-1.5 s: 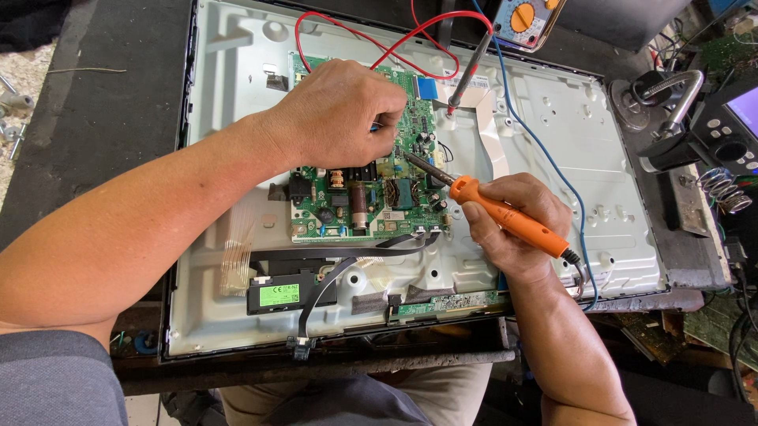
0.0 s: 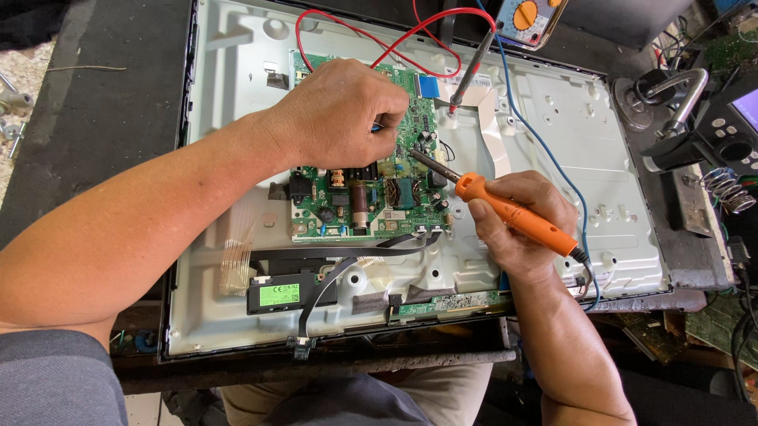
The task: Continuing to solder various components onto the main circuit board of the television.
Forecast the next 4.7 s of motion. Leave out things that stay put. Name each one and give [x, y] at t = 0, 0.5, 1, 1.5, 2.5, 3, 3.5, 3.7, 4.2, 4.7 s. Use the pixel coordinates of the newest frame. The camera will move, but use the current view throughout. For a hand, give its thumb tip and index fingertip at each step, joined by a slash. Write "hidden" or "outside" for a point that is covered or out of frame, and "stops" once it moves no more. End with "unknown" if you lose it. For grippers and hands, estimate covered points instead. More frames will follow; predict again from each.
orange soldering iron: [497, 205] [526, 196] [512, 196] [505, 201] [496, 207] stops
left hand: [379, 129]/[369, 131] [393, 128]/[379, 129] [391, 130]/[385, 132] [385, 133]/[380, 139] stops
right hand: [477, 199]/[496, 186] [506, 194]/[521, 183] [493, 193]/[508, 189] [483, 197]/[498, 192] [473, 202]/[493, 192] stops

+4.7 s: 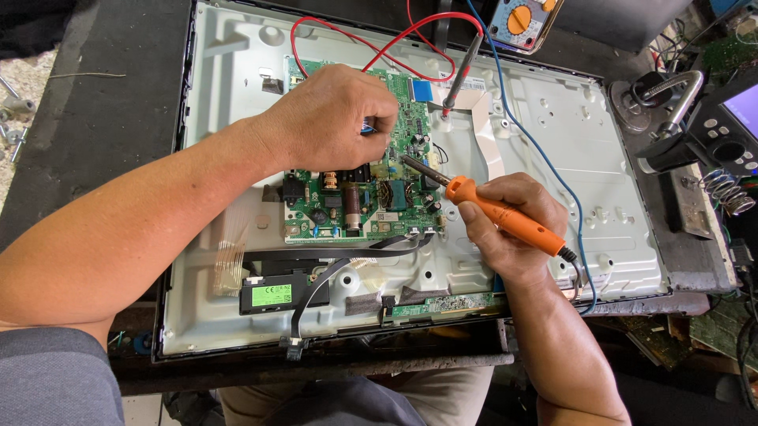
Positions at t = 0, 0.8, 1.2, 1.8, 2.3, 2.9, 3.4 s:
orange soldering iron: [488, 207] [483, 206] [486, 209] [486, 208] [490, 209] [688, 366] [612, 395]
right hand: [465, 204]/[487, 192] [460, 204]/[481, 195] [463, 206]/[485, 196] [466, 206]/[486, 195] [469, 206]/[489, 195] [685, 364]/[690, 360] [600, 389]/[605, 386]

